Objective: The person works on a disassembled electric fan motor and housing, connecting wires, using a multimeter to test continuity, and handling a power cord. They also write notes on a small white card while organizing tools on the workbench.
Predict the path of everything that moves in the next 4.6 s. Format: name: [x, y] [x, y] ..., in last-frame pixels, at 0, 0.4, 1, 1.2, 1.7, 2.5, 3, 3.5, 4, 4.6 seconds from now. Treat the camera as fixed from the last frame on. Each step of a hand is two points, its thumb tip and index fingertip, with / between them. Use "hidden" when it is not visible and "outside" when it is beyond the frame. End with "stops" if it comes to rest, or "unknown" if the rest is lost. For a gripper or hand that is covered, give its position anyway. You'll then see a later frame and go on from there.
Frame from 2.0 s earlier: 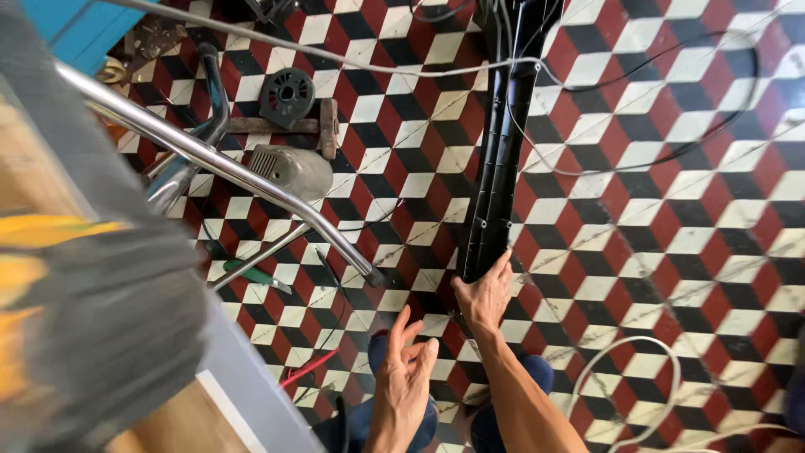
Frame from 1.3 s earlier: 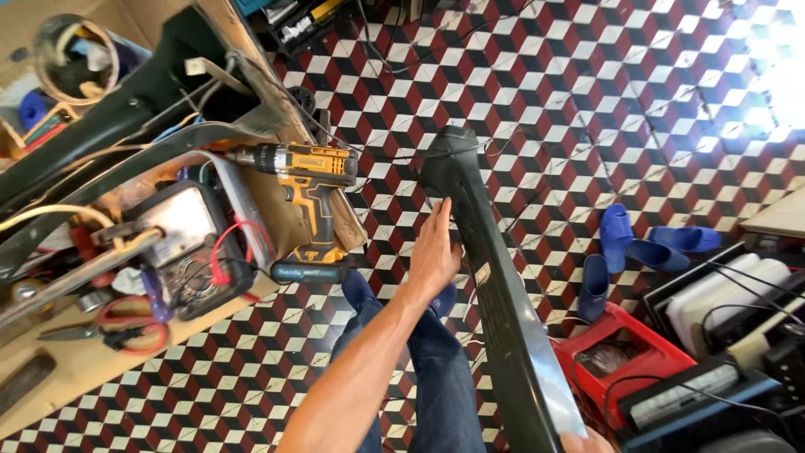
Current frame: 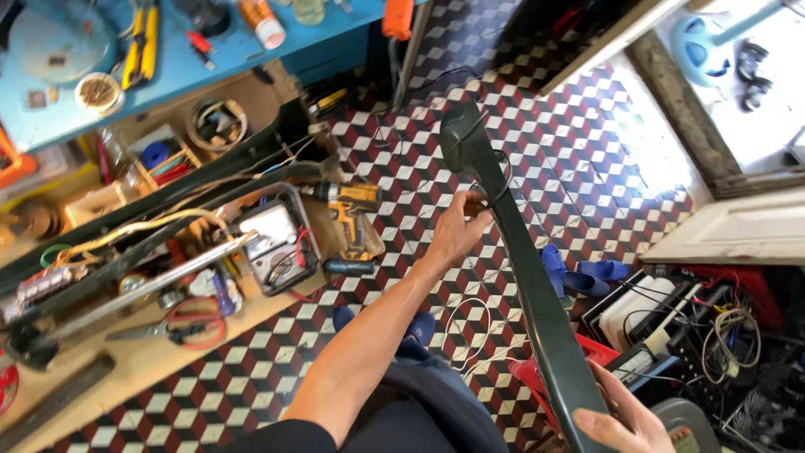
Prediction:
dark green plastic fan housing half: [526, 271] [548, 279] [534, 301] [523, 297] [479, 224] [383, 158] [360, 162] hidden hidden hidden
black power cord with plug: [497, 189] [488, 159] [447, 207] [437, 215] [232, 253] [301, 300] [278, 279] [296, 223] [238, 211] [227, 221]
left hand: [489, 215]/[479, 197] [537, 205]/[515, 211] [456, 184]/[462, 195] [444, 169]/[450, 179] outside/[18, 350] [222, 288]/[216, 276] [208, 234]/[200, 221] [276, 268]/[261, 256] [175, 387]/[175, 369] [69, 383]/[92, 363]
right hand: [584, 402]/[586, 363] [596, 412]/[595, 375] [594, 367]/[565, 365] [562, 330]/[535, 336] [497, 221]/[483, 232] [381, 130]/[384, 142] [392, 127]/[387, 146] [118, 201]/[130, 216] [57, 310]/[66, 300] [59, 282]/[64, 280]

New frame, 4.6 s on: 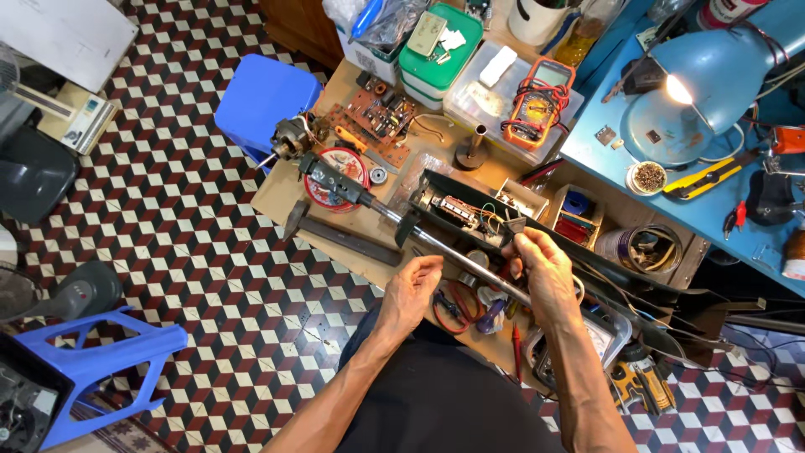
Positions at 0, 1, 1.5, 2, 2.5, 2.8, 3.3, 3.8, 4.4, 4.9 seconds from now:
black power cord with plug: [509, 239] [519, 262] [515, 269] [538, 249] [535, 245] [531, 264] [539, 258] [545, 271] stops
black analog multimeter: [591, 346] [591, 346] [591, 346] [591, 346] [591, 346] [583, 324] [588, 356] [587, 357] [622, 357] [609, 356]
red test probe with lead: [517, 352] [517, 352] [517, 352] [517, 352] [517, 352] [517, 352] [517, 352] [526, 370] [538, 392] [525, 415]
left hand: [437, 269]/[441, 265] [527, 204]/[527, 210] [524, 187]/[527, 192] [546, 172]/[547, 173] [558, 187]/[553, 181] [562, 214]/[559, 207] [561, 198]/[560, 194] [583, 235]/[587, 225] [553, 387]/[589, 383] [569, 385]/[573, 378]
right hand: [520, 235]/[511, 229] [566, 249]/[572, 241] [741, 393]/[740, 392] [597, 395]/[591, 393] [588, 371]/[603, 357] [558, 330]/[608, 336] [539, 346]/[612, 375] [555, 341]/[592, 390] [568, 400]/[569, 401] [532, 423]/[519, 415]

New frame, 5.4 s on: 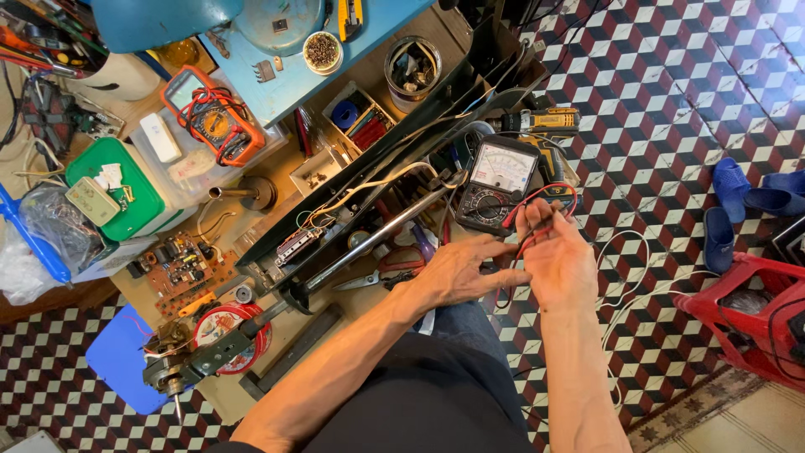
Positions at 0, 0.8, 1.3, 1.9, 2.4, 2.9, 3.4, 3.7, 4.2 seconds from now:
black power cord with plug: [402, 182] [402, 182] [402, 182] [402, 182] [402, 182] [384, 203] [381, 199] [385, 230] [407, 226]
red test probe with lead: [541, 201] [552, 257] [489, 291] [586, 237] [613, 306] [642, 251] [507, 155] [433, 185] [427, 182]
black test probe with lead: [513, 262] [524, 291] [538, 346] [548, 275] [542, 253] [649, 171] [470, 124] [374, 186] [379, 193]
left hand: [519, 274]/[514, 250] [527, 213]/[538, 223] [476, 148]/[488, 152] [551, 297]/[556, 302] [522, 276]/[528, 293] [357, 181]/[363, 183] [342, 204]/[340, 196] [339, 213]/[341, 198] [361, 211]/[364, 200]
right hand: [560, 216]/[555, 207] [536, 288]/[505, 286] [544, 345]/[527, 343] [647, 238]/[616, 225] [644, 286]/[631, 286] [645, 196]/[633, 180] [475, 119]/[455, 126] [394, 196]/[388, 202] [393, 200]/[392, 194]

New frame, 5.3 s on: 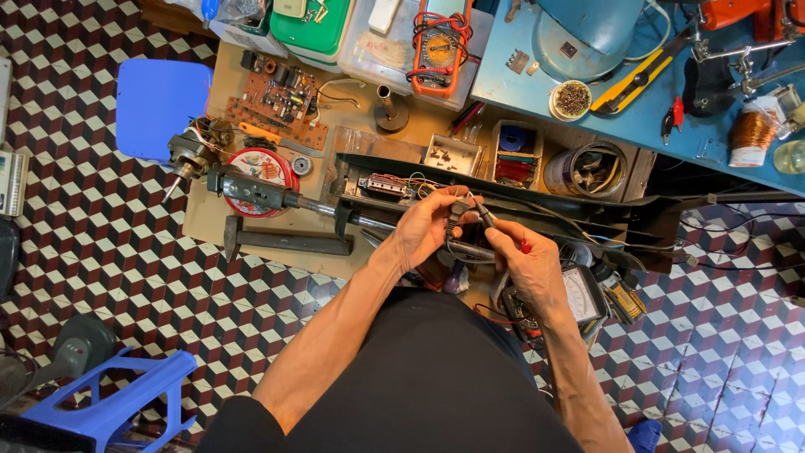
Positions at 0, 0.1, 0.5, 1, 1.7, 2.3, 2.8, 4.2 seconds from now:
black power cord with plug: [465, 245] [465, 246] [458, 243] [445, 256] [457, 251] [447, 255] [432, 246] [425, 243]
red test probe with lead: [518, 243] [509, 239] [501, 248] [481, 256] [575, 229] [475, 241] [469, 257] [436, 276]
black test probe with lead: [485, 216] [478, 217] [471, 230] [463, 241] [555, 202] [452, 235] [435, 236] [409, 244]
left hand: [449, 196]/[466, 190] [453, 201]/[466, 196] [454, 207]/[463, 207] [447, 223]/[453, 225] [418, 229]/[424, 233] [426, 219]/[433, 219] [418, 220]/[425, 223] [394, 217]/[414, 223]
right hand: [492, 233]/[487, 224] [485, 235]/[483, 223] [477, 241]/[473, 236] [479, 253]/[471, 253] [538, 211]/[556, 183] [460, 251]/[470, 223] [444, 251]/[443, 247] [408, 261]/[415, 265]

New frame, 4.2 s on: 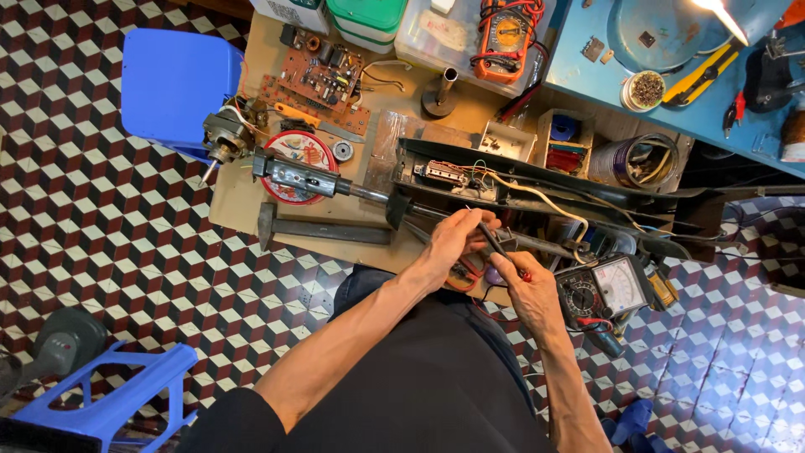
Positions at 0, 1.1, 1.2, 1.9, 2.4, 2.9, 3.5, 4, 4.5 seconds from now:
black power cord with plug: [497, 239] [559, 216] [559, 216] hidden hidden hidden hidden hidden hidden
red test probe with lead: [522, 273] [590, 213] [594, 215] [518, 233] [519, 236] [520, 239] [523, 238] [495, 240] [492, 227]
black test probe with lead: [493, 242] [568, 179] [571, 179] [488, 194] [500, 191] [502, 193] [505, 195] [478, 203] [480, 192]
left hand: [469, 214]/[484, 219] [469, 189]/[468, 189] [476, 191]/[474, 193] [268, 164]/[263, 159] [265, 130]/[273, 136] [262, 124]/[264, 134] [265, 162]/[268, 160] [270, 177]/[277, 182] [263, 169]/[260, 167]
right hand: [496, 258]/[495, 262] [572, 198]/[560, 211] [578, 202]/[565, 213] [490, 223]/[491, 232] [495, 218]/[494, 228] [497, 222]/[494, 231] [498, 219]/[495, 229] [474, 229]/[486, 230] [471, 211]/[483, 216]

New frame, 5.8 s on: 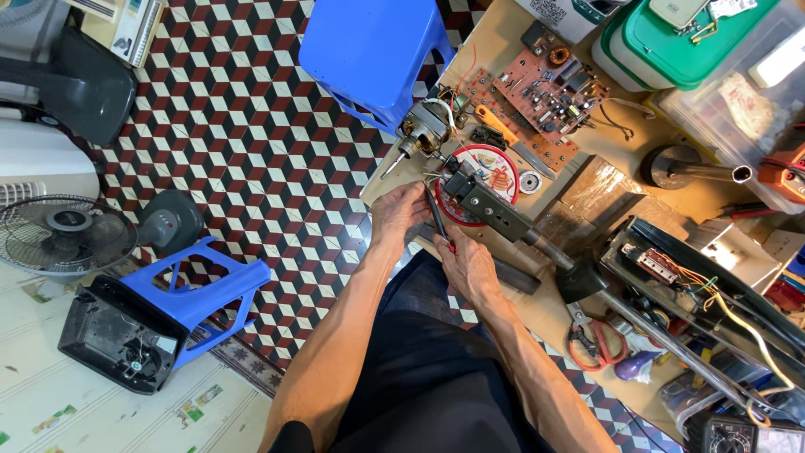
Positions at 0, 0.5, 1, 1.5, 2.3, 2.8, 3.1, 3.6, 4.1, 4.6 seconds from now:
black power cord with plug: hidden hidden hidden hidden [715, 312] [709, 324] [709, 324] [709, 324] [700, 335] [698, 335]
red test probe with lead: [449, 245] [466, 268] [623, 344] [636, 306] [774, 344] [768, 404] [746, 399] outside [757, 337] [742, 331]
black test probe with lead: [435, 214] [415, 224] [415, 213] [417, 221] [419, 220] [419, 222] [423, 224] [446, 224] stops
left hand: [417, 184]/[426, 185] [413, 178]/[416, 182] [416, 176]/[416, 173] [420, 183]/[418, 180] [417, 180]/[416, 178] [418, 184]/[417, 181] [422, 187]/[419, 185] [439, 185]/[438, 182] stops
right hand: [436, 237]/[441, 238] [457, 255]/[460, 252] [637, 341]/[631, 326] [634, 299]/[635, 313] [755, 319]/[744, 325] outside [785, 377]/[768, 357] outside/[801, 308] [748, 306]/[734, 310] [732, 303]/[728, 315]

